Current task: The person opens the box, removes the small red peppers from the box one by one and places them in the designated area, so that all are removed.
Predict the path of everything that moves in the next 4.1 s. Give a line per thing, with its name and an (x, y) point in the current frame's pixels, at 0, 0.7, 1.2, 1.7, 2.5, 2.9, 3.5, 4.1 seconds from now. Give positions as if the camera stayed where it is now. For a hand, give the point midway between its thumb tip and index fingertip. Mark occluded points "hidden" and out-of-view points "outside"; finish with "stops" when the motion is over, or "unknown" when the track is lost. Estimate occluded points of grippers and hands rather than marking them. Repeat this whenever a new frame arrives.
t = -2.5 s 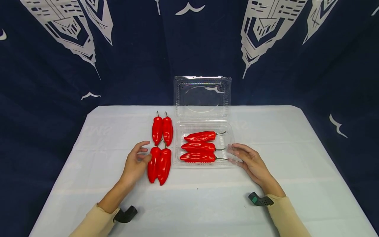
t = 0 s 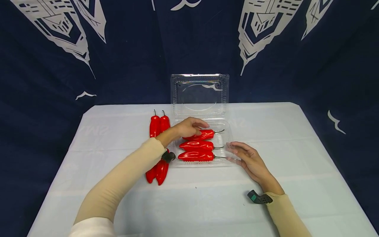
small red pepper: (200, 135) (200, 137) (201, 137) (202, 136) (199, 131) (198, 129) (188, 124) (178, 120)
left hand: (209, 131) (208, 137) (209, 136) (212, 136) (210, 129) (209, 127) (200, 120) (190, 116)

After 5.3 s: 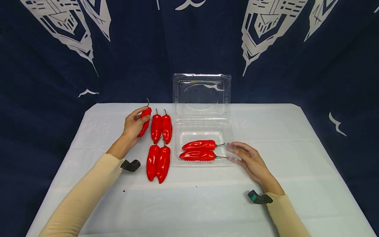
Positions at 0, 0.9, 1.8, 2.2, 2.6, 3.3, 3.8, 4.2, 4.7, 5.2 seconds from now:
left hand: (152, 111) (148, 118) (152, 118) (153, 118) (152, 118) (151, 112) (160, 112) (176, 117) (197, 135) (204, 142)

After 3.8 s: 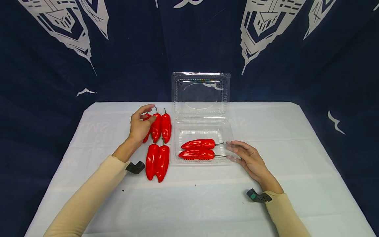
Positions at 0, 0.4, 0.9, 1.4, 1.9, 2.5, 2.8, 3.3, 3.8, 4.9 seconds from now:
left hand: (159, 111) (175, 116) (196, 134) (203, 141) (205, 140) (208, 144) (209, 145) (209, 145) (209, 145) (206, 139)

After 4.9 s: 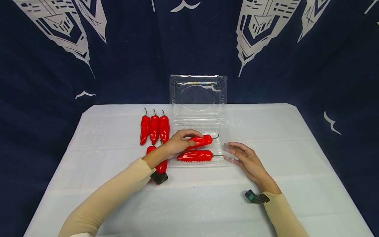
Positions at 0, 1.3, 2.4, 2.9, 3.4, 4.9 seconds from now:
small red pepper: (196, 142) (172, 134) (149, 139) (139, 148) (134, 157) (138, 163)
left hand: (204, 141) (179, 132) (158, 133) (148, 139) (142, 146) (144, 152)

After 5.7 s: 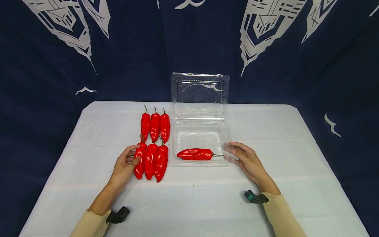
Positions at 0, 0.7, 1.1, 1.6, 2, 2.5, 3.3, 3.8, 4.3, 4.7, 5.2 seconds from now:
left hand: (144, 151) (141, 150) (139, 148) (138, 140) (146, 137) (164, 139) (188, 144) (194, 144) (203, 145) (205, 147) (205, 148)

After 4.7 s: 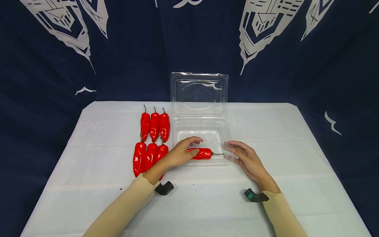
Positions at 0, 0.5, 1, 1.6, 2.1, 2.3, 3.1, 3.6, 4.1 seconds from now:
small red pepper: (197, 153) (198, 154) (199, 154) (200, 154) (199, 151) (199, 149) (194, 146) (187, 142) (175, 137)
left hand: (205, 146) (205, 148) (207, 151) (209, 153) (209, 151) (209, 149) (203, 145) (196, 140) (183, 132)

